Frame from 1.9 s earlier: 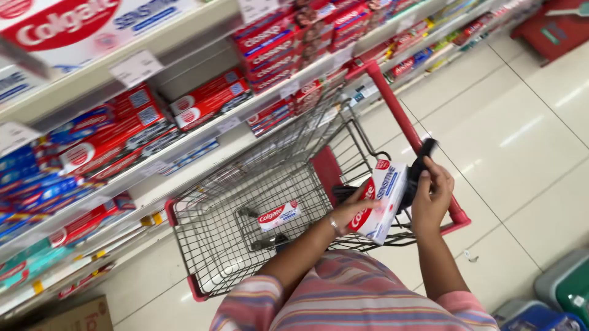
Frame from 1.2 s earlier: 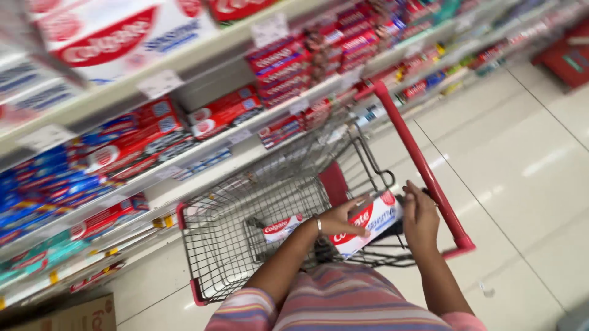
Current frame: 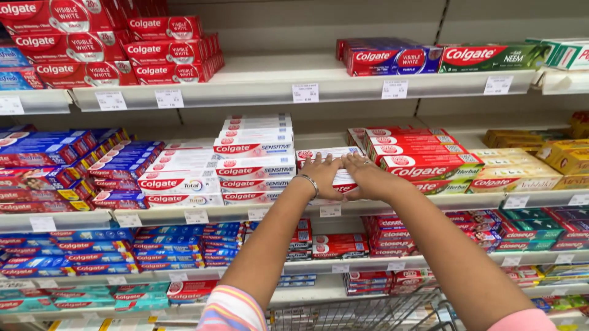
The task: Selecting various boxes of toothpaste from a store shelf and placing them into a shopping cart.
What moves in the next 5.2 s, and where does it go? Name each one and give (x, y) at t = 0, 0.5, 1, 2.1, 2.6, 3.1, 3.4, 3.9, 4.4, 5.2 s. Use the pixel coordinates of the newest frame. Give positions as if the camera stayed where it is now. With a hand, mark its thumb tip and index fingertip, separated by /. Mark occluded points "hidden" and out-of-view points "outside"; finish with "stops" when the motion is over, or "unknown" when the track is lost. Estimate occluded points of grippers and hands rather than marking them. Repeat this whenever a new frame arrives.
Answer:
left hand: (342, 202)/(341, 162) (341, 209)/(335, 160) (344, 205)/(338, 158) outside outside outside outside outside outside outside
right hand: (348, 200)/(345, 157) (347, 208)/(342, 159) (347, 207)/(345, 156) outside outside outside outside outside outside outside

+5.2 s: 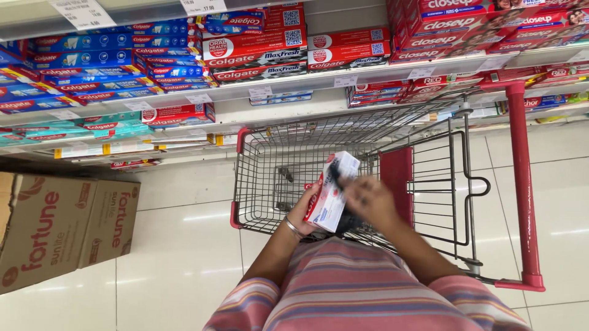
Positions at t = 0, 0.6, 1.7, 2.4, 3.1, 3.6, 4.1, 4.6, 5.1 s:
dark plaid cloth: (345, 198) (352, 178) (345, 185) (327, 213) (344, 198) (357, 191) (345, 192) (352, 174) (350, 186)
left hand: (317, 184)/(336, 186) (331, 192)/(337, 184) (326, 208)/(326, 179) (300, 189)/(323, 186) (306, 186)/(325, 184) (322, 200)/(332, 185) (306, 191)/(326, 188) (334, 209)/(341, 189) (310, 191)/(331, 182)
right hand: (347, 196)/(346, 185) (354, 172)/(357, 157) (344, 187)/(345, 182) (329, 214)/(322, 201) (340, 180)/(338, 169) (355, 163)/(355, 148) (347, 173)/(347, 157) (353, 167)/(352, 154) (349, 171)/(351, 153)

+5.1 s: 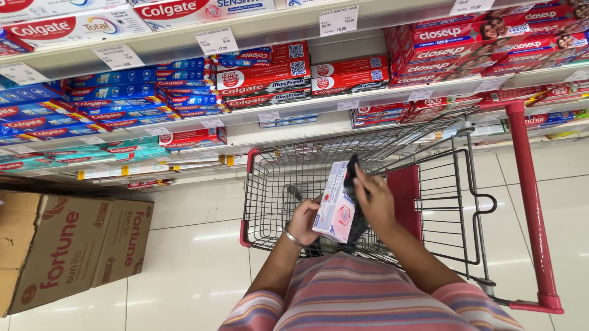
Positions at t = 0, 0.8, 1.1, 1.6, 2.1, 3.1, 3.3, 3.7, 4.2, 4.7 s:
white Colgate Sensitive toothpaste box: (337, 201) (333, 204) (332, 199) (326, 195) (327, 202) (457, 251) (454, 248) (418, 233) (373, 89) outside
dark plaid cloth: (356, 198) (344, 210) (339, 204) (330, 224) (352, 205) (548, 251) (510, 242) (430, 248) stops
left hand: (317, 203)/(338, 194) (316, 205)/(334, 202) (319, 200)/(331, 198) (308, 199)/(329, 196) (326, 219)/(333, 202) (438, 255)/(462, 253) (436, 252)/(457, 248) (406, 237)/(415, 228) (358, 115)/(360, 70) outside
right hand: (355, 183)/(356, 166) (346, 207)/(341, 189) (342, 211)/(338, 193) (335, 225)/(325, 210) (347, 187)/(345, 171) (535, 252)/(579, 253) (474, 255)/(484, 246) (485, 231)/(494, 216) (377, 116)/(391, 57) outside

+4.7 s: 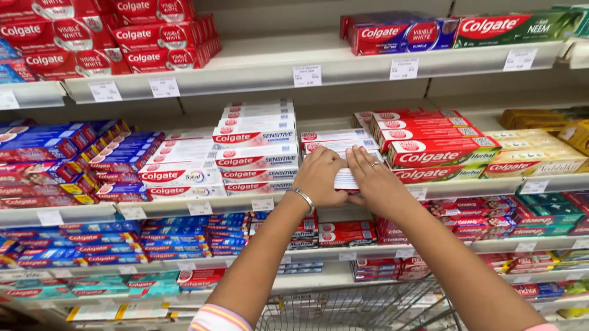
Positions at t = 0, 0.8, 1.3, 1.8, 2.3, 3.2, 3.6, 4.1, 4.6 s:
white Colgate Sensitive toothpaste box: (346, 178) (340, 167) (345, 168) (345, 168) (340, 157) hidden hidden hidden hidden
left hand: (343, 193)/(346, 165) (341, 152)/(331, 147) (332, 145)/(315, 134) (331, 142)/(315, 132) (345, 178)/(339, 150) outside outside outside outside
right hand: (350, 200)/(351, 152) (351, 185)/(341, 150) (333, 139)/(338, 128) (335, 138)/(338, 126) (348, 168)/(343, 145) outside outside outside outside

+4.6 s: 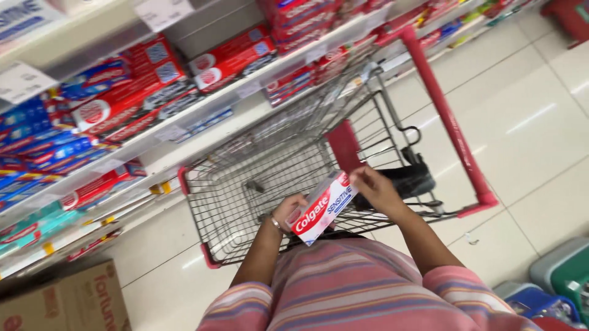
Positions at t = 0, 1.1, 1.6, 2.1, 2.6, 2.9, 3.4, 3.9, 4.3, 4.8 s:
white Colgate Sensitive toothpaste box: (323, 208) (342, 214) (294, 253) (281, 243) (287, 268) (284, 246) (278, 257) (279, 244) (283, 251) (280, 236)
dark plaid cloth: (400, 181) (326, 220) (323, 200) (316, 215) (324, 204) (309, 196) (298, 223) (315, 207) (301, 214) (294, 189)
left hand: (304, 202)/(329, 208) (305, 178)/(337, 181) (283, 200)/(300, 180) (287, 200)/(304, 186) (309, 214)/(296, 183) (288, 201)/(306, 187) (268, 201)/(292, 190) (284, 202)/(301, 189) (282, 201)/(299, 192) (282, 185)/(300, 178)
right hand: (352, 181)/(349, 179) (330, 230)/(319, 213) (315, 224)/(302, 206) (321, 224)/(306, 217) (316, 191)/(310, 186) (312, 200)/(303, 182) (312, 217)/(301, 211) (316, 229)/(302, 221) (314, 224)/(301, 213) (306, 195)/(296, 181)

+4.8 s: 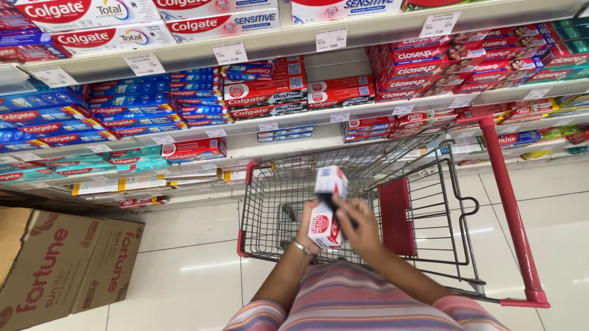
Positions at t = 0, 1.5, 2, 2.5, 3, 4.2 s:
dark plaid cloth: (333, 204) (343, 222) (333, 235) (332, 224) (338, 229) (320, 230)
right hand: (340, 215)/(337, 199) (349, 233)/(340, 217) (341, 241)/(336, 222) (339, 235)/(333, 216) (343, 239)/(338, 222) (331, 239)/(324, 226)

